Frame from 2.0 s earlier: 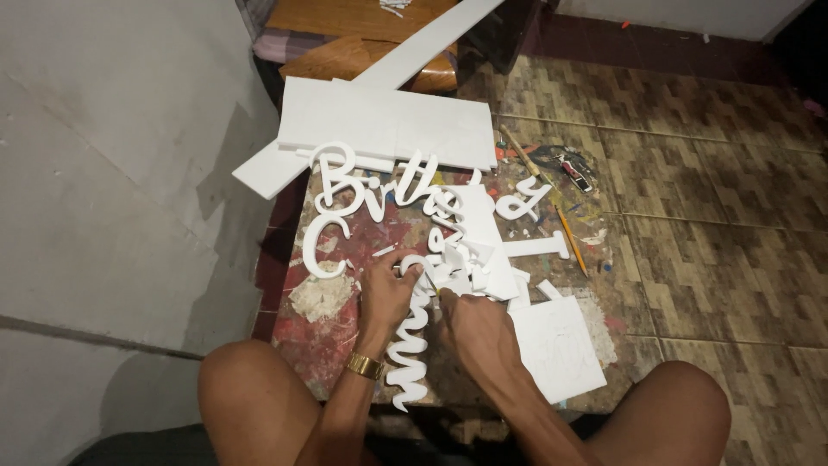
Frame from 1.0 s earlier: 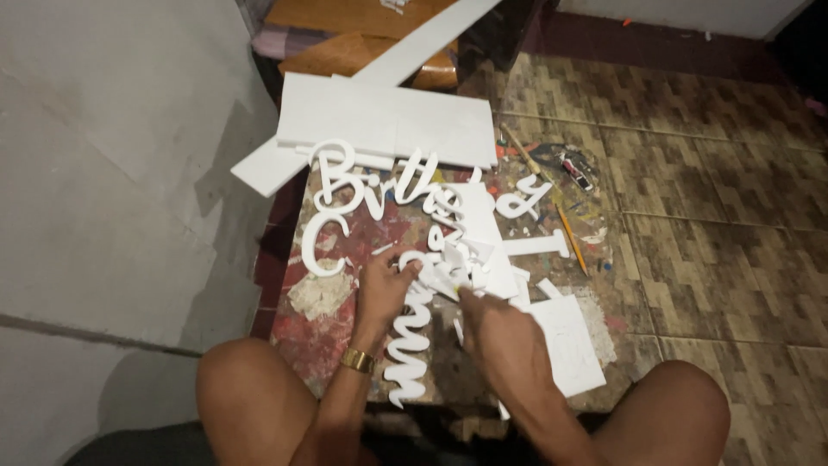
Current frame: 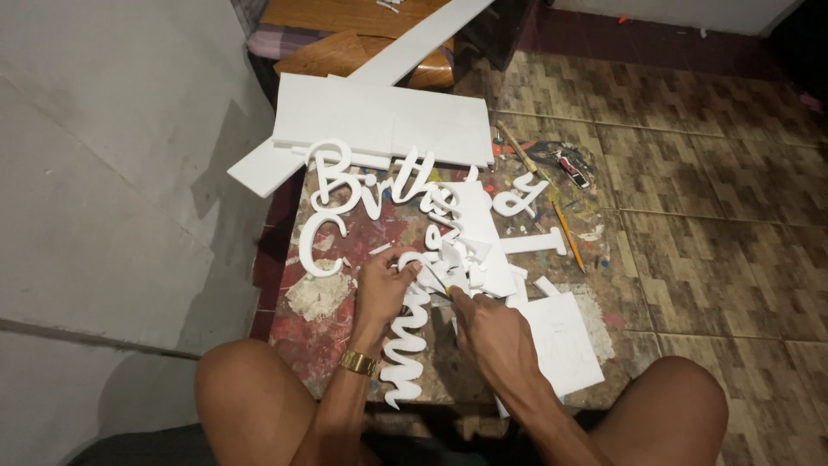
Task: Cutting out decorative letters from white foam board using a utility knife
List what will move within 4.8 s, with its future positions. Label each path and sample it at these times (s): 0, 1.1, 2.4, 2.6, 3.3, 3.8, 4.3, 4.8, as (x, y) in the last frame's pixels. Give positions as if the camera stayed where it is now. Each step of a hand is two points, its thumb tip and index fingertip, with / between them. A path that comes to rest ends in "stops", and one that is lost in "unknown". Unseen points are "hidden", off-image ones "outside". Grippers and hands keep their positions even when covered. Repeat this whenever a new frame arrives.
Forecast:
yellow utility knife: (448, 293) (438, 286) (445, 289) (446, 290) (443, 285) (477, 273) (453, 253) (441, 267)
white foam cursive word "enin": (408, 330) (408, 331) (417, 327) (417, 328) (419, 325) (423, 322) (429, 286) (423, 276)
left hand: (417, 270)/(415, 254) (416, 277)/(411, 259) (409, 269)/(404, 250) (410, 269)/(403, 251) (406, 267)/(398, 247) (399, 264)/(396, 245) (391, 259)/(383, 249) (390, 259)/(385, 245)
right hand: (461, 312)/(457, 299) (449, 306)/(446, 300) (456, 312)/(451, 296) (458, 309)/(455, 292) (454, 307)/(448, 281) (475, 286)/(477, 270) (447, 267)/(451, 256) (450, 283)/(449, 273)

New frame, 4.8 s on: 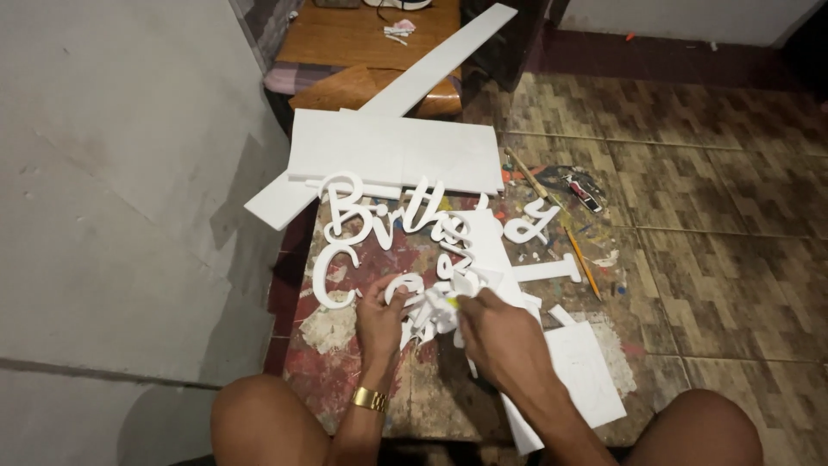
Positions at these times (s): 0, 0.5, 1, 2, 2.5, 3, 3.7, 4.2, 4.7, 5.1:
yellow utility knife: (455, 302) (542, 318) (550, 292) (518, 288) (505, 293) (519, 294) (561, 291) (564, 292) (577, 290) (588, 296)
white foam cursive word "enin": (437, 308) (454, 301) (456, 293) (432, 289) (421, 284) (431, 286) (494, 249) (499, 242) (507, 237) (520, 250)
jagged white foam offcut sheet: (488, 259) (488, 259) (488, 259) (488, 259) (488, 259) (488, 259) (488, 259) (522, 286) (555, 303) (570, 316)
left hand: (404, 292)/(399, 278) (395, 296)/(395, 282) (392, 283)/(379, 282) (446, 318)/(450, 309) (431, 311)/(433, 305) (443, 315)/(445, 309) (450, 300)/(421, 272) (477, 264)/(449, 242) (521, 290)/(493, 275) (504, 275)/(488, 265)
right hand: (465, 319)/(464, 308) (531, 326)/(523, 314) (530, 306)/(535, 291) (505, 304)/(499, 287) (496, 314)/(491, 299) (509, 306)/(501, 296) (550, 290)/(549, 277) (556, 286)/(554, 274) (566, 288)/(567, 276) (576, 295)/(577, 281)

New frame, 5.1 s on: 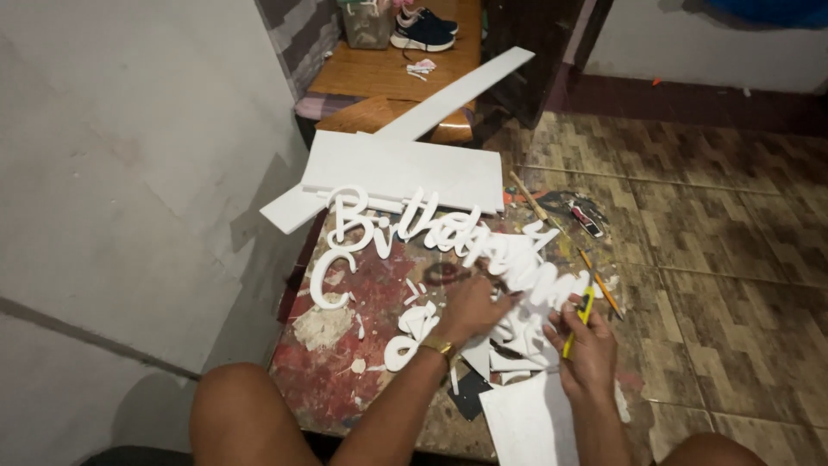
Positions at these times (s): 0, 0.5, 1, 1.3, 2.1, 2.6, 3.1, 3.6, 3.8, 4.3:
yellow utility knife: (582, 315) (530, 277) (489, 261) (504, 260) (509, 267) (491, 272) (555, 264) (598, 297) (593, 304) (603, 304)
white foam cursive word "enin": (515, 265) (438, 261) (410, 256) (427, 255) (434, 274) (421, 280) stops
white foam letter g: (410, 339) (410, 339) (410, 339) (410, 339) (410, 339) (410, 339) (410, 339) (444, 356) (444, 345) (420, 328)
jagged white foam offcut sheet: (528, 308) (493, 316) (493, 316) (493, 316) (493, 316) (493, 316) (516, 295) (544, 288) (546, 285) (553, 269)
left hand: (497, 289)/(483, 280) (464, 333)/(448, 317) (355, 301)/(355, 285) (362, 303)/(363, 293) (396, 348)/(389, 354) (313, 310)/(314, 298) (319, 306)/(321, 298) (453, 407)/(441, 327) (432, 388)/(429, 321) (410, 333)/(404, 304)
right hand: (569, 313)/(572, 299) (517, 283)/(518, 276) (473, 267)/(477, 264) (492, 266)/(494, 262) (499, 275)/(499, 271) (484, 285)/(486, 282) (545, 275)/(549, 270) (572, 324)/(588, 303) (567, 337)/(597, 299) (577, 317)/(589, 324)

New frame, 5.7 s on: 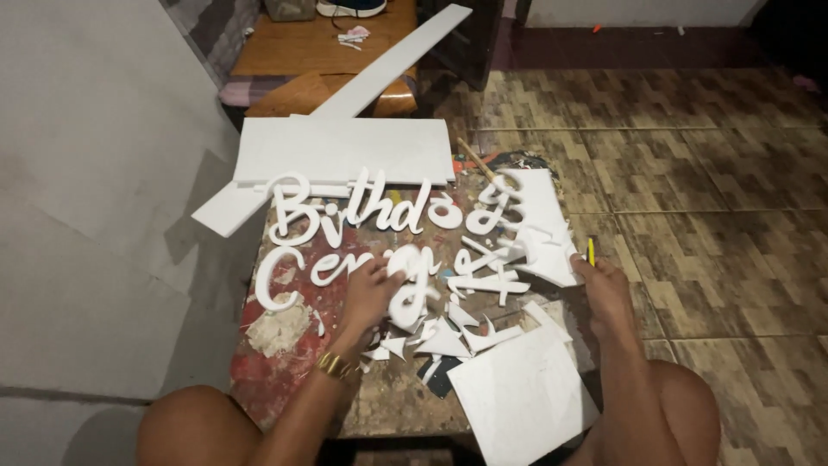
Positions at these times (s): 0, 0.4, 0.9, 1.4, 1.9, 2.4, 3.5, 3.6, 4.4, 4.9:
yellow utility knife: (591, 251) (583, 256) (477, 300) (529, 269) (539, 262) (623, 239) (539, 245) (535, 246) (480, 253) (480, 245)
white foam letter g: (409, 285) (417, 329) (331, 329) stops
jagged white foam offcut sheet: (536, 228) (535, 225) (415, 312) (385, 343) (376, 345) stops
white foam number 1: (528, 244) (528, 244) (528, 244) (528, 244) (528, 244) (528, 244) (407, 270) (404, 272) (453, 255) (452, 245)
white foam letters "st": (488, 272) (488, 272) (488, 272) (488, 272) (488, 262) (550, 236) (563, 287) (572, 297) (472, 327) (455, 317)
orange pencil: (561, 239) (561, 239) (561, 239) (561, 239) (561, 239) hidden (523, 268) (502, 293) stops
left hand: (406, 275)/(398, 265) (415, 319)/(408, 305) (304, 294)/(352, 297) (358, 305)/(323, 299) (371, 293)/(351, 270) (467, 254)/(465, 248) (398, 229)/(380, 212) (398, 232)/(385, 219) (448, 219)/(420, 203) (442, 271)/(439, 265)
right hand: (578, 261)/(578, 266) (565, 260)/(566, 268) (471, 319)/(478, 324) (518, 294)/(526, 266) (528, 284)/(524, 274) (592, 246)/(603, 230) (536, 279)/(530, 278) (538, 266)/(533, 265) (465, 263)/(464, 264) (464, 254)/(466, 254)

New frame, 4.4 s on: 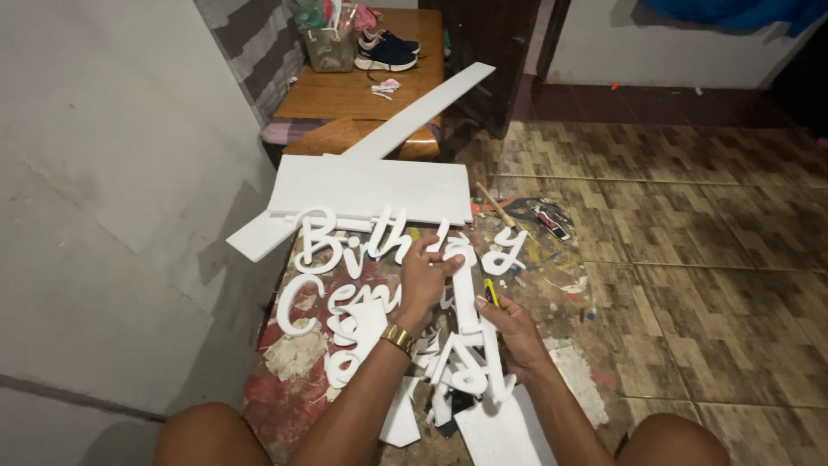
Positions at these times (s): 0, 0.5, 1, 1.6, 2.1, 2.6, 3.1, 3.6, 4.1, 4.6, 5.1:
yellow utility knife: (492, 293) (492, 284) (554, 270) (535, 271) (532, 279) (482, 308) (499, 299) (451, 314) (429, 303) (427, 309) (427, 319)
white foam number 1: (464, 293) (462, 283) (448, 292) (458, 303) (421, 276) (401, 276) (377, 276) (375, 267) (374, 276) (377, 276) (370, 274)
white foam letters "st": (476, 362) (465, 352) (503, 323) (498, 332) (466, 290) (453, 283) (458, 284) (428, 285) stops
left hand: (462, 258)/(436, 241) (454, 307)/(452, 302) (435, 311)/(433, 306) (454, 329)/(441, 309) (426, 304)/(418, 296) (415, 305)/(406, 296) (393, 302)/(397, 295) (406, 309)/(391, 290) stops
right hand: (477, 301)/(476, 302) (476, 292)/(478, 292) (535, 269)/(534, 270) (519, 278)/(517, 269) (519, 283)/(517, 287) (463, 313)/(463, 324) (471, 307)/(473, 305) (462, 339)/(458, 313) (429, 327)/(434, 306) (429, 330)/(432, 313) (431, 339)/(429, 323)

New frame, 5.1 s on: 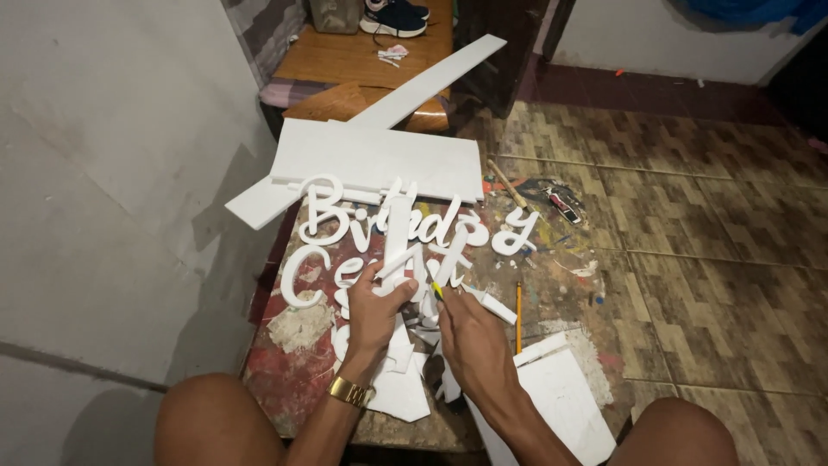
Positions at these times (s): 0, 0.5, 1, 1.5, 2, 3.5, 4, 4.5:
right hand: (441, 312)/(439, 296) (442, 305)/(443, 291) (441, 305)/(443, 290) (444, 319)/(445, 300) (440, 309)/(441, 292) (445, 310)/(449, 313) (440, 309)/(442, 310) (438, 312)/(440, 309)

